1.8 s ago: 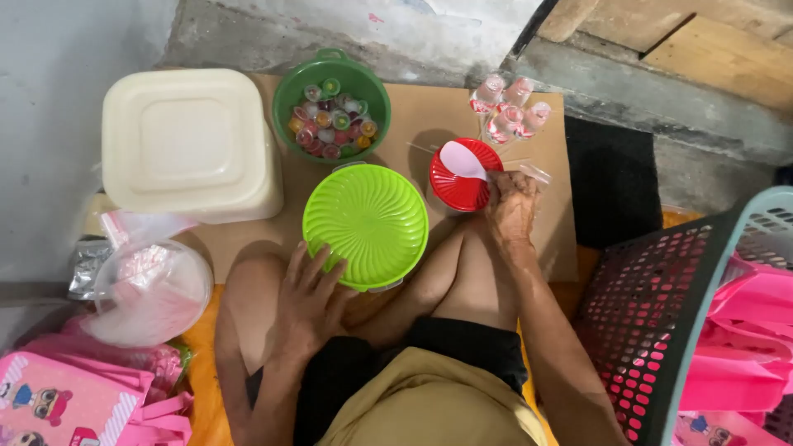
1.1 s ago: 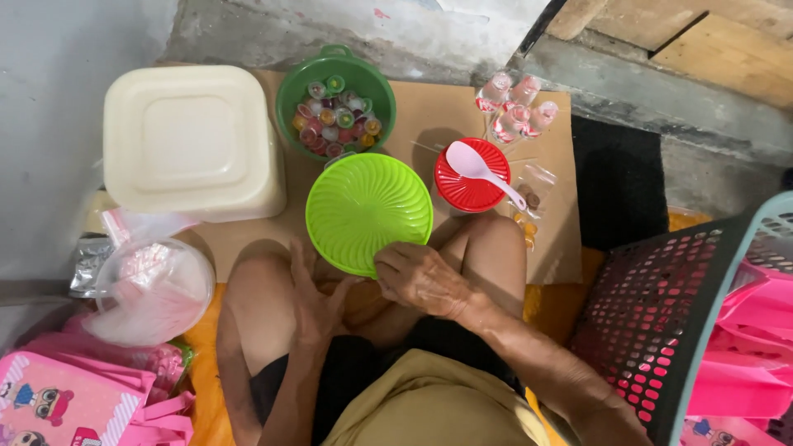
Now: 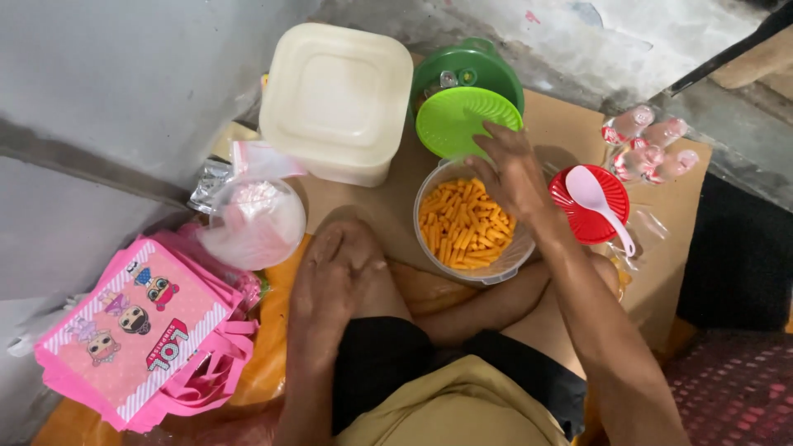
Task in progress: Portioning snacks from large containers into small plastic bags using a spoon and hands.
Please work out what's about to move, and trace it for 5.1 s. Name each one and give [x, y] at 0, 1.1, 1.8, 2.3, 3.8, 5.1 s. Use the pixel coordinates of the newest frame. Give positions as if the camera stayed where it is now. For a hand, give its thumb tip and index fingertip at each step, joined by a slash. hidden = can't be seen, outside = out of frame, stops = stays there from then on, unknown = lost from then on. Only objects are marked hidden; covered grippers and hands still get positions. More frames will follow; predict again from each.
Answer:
lime green ribbed lid: [468, 123] [470, 138] stops
pink plastic spoon: [593, 198] [593, 198] [593, 198] [593, 198] [464, 243] [456, 239]
small clear plastic bag for orange snack sticks: hidden [222, 182] [406, 244] [410, 255] [395, 238] [396, 239]
left hand: [384, 259]/[353, 239] [235, 194]/[237, 187] [407, 255]/[411, 268] [438, 259]/[420, 255] [413, 233]/[402, 225] [435, 245]/[424, 239]
right hand: [468, 158]/[475, 140] [544, 256]/[551, 249] [447, 270]/[442, 282] [569, 222]/[568, 224] [479, 245]/[473, 237] [473, 242]/[471, 232]

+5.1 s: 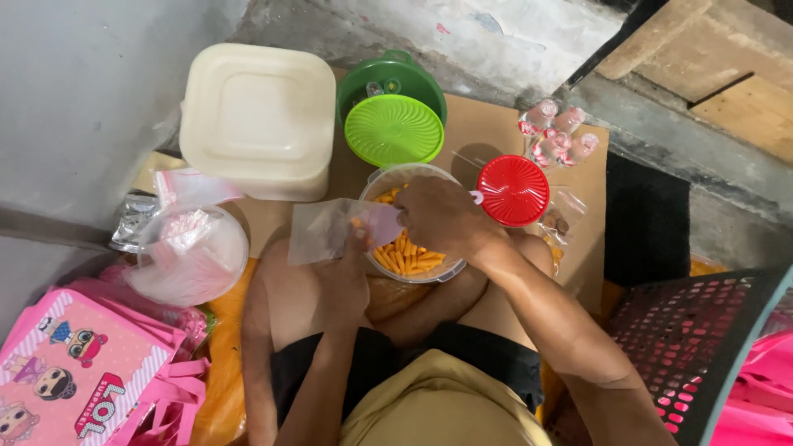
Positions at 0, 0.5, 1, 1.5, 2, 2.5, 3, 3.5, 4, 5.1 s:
pink plastic spoon: [389, 223] [354, 243] [402, 231] [397, 245] [388, 259] [401, 253] [395, 221] [389, 223] [392, 214] [416, 201]
small clear plastic bag for orange snack sticks: [330, 230] [324, 234] [329, 241] [333, 244] [335, 246] [338, 247] [338, 246] [333, 247] [324, 245] [326, 248]
left hand: [369, 231]/[358, 227] [318, 224]/[343, 210] [286, 209]/[316, 221] [297, 211]/[325, 219] [300, 217]/[326, 225] [299, 216]/[326, 223] [300, 217]/[325, 223] [292, 220]/[318, 228] [285, 219]/[307, 229] [283, 220]/[315, 235]
right hand: [404, 222]/[402, 214] [363, 240]/[371, 224] [416, 243]/[424, 230] [414, 245]/[410, 238] [406, 257]/[396, 259] [419, 256]/[419, 251] [407, 225]/[415, 222] [402, 224]/[400, 217] [410, 217]/[403, 208] [430, 213]/[436, 204]

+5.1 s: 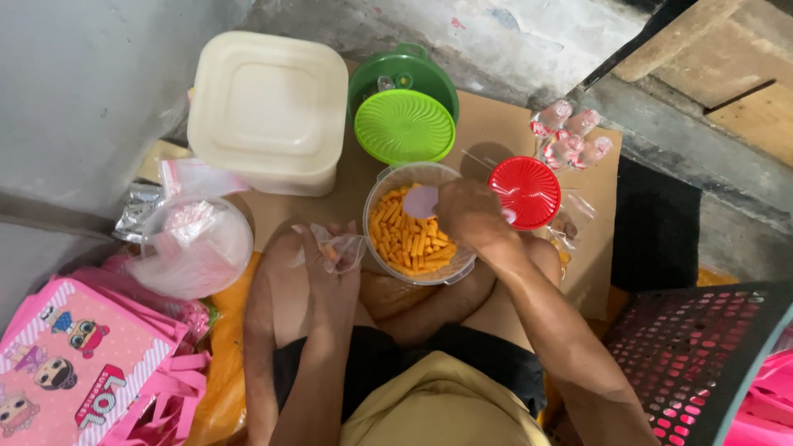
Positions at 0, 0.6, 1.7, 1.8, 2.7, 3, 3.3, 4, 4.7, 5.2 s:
pink plastic spoon: [426, 202] [391, 210] [406, 214] [400, 233] [412, 224] [395, 227] [400, 217] [413, 215] [397, 235] [395, 227]
left hand: [293, 219]/[325, 235] [295, 221]/[323, 232] [285, 216]/[311, 227] [286, 215]/[315, 226] [276, 232]/[313, 216] [283, 231]/[319, 211] [283, 233]/[320, 211] [285, 227]/[317, 220] [287, 232]/[320, 234] [290, 229]/[324, 229]
right hand: [441, 215]/[447, 206] [407, 200]/[408, 179] [426, 223]/[417, 207] [422, 234]/[413, 218] [432, 234]/[428, 220] [411, 235]/[408, 221] [416, 222]/[414, 211] [433, 225]/[428, 216] [414, 238]/[418, 237] [405, 228]/[411, 222]

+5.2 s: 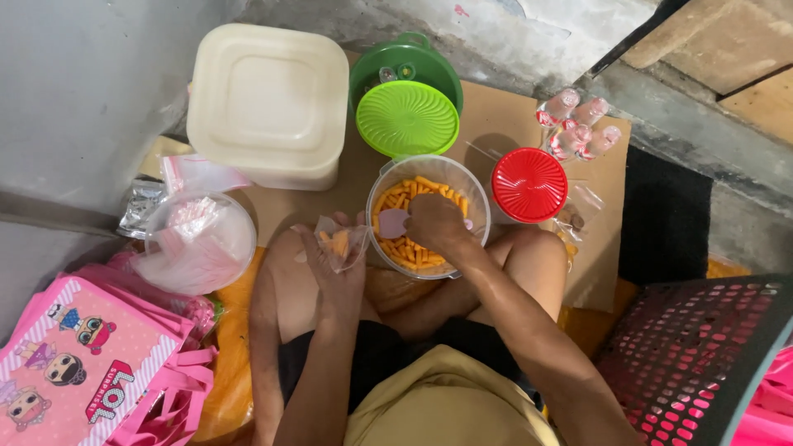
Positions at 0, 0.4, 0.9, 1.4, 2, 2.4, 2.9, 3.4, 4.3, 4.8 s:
pink plastic spoon: [398, 223] [401, 221] [394, 247] [417, 198] [398, 209] [407, 220] [392, 239] [432, 204] [409, 207] [400, 210]
right hand: [407, 223]/[414, 218] [420, 227]/[416, 216] [407, 239]/[416, 243] [433, 203]/[437, 200] [413, 217]/[414, 207] [425, 226]/[424, 215] [412, 234]/[420, 242] [445, 206]/[453, 205] [425, 218]/[427, 203] [414, 216]/[412, 206]

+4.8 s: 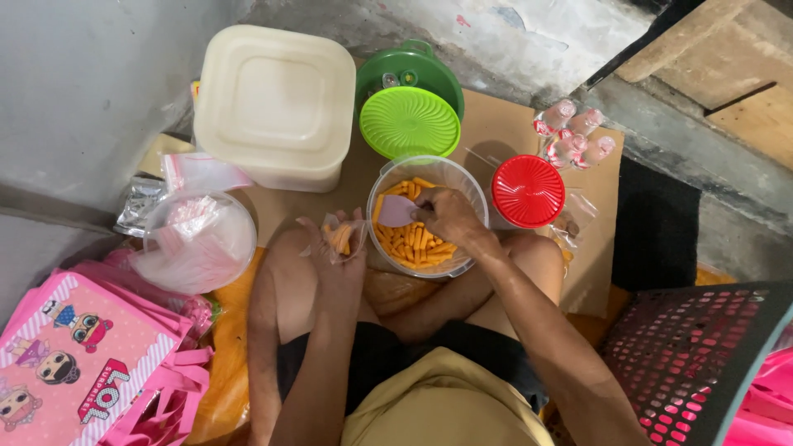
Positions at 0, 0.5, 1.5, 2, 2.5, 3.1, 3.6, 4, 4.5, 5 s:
pink plastic spoon: [403, 211] [394, 241] [439, 216] [427, 228] [436, 225] [417, 231] [397, 242] [411, 225] [405, 228] [403, 230]
right hand: [416, 216]/[414, 206] [409, 234]/[413, 237] [455, 219]/[464, 219] [445, 237]/[445, 224] [457, 228]/[453, 217] [434, 232]/[430, 226] [413, 236]/[418, 236] [432, 231]/[437, 217] [415, 224]/[423, 229] [419, 229]/[415, 221]

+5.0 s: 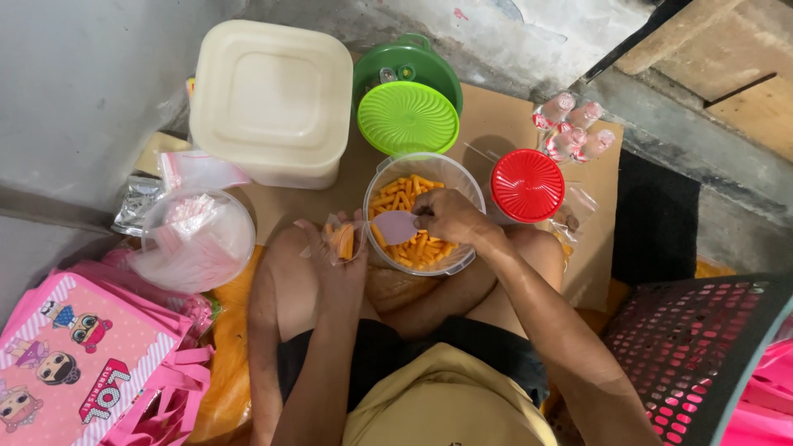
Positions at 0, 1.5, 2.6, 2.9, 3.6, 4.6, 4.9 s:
pink plastic spoon: [401, 227] [410, 193] [399, 193] [398, 202] [405, 213] [400, 225] [407, 234]
right hand: [418, 225]/[413, 218] [429, 208]/[429, 198] [417, 199]/[411, 190] [415, 213]/[413, 203] [424, 216]/[422, 209] [417, 227]/[414, 223] [426, 234]/[420, 230]

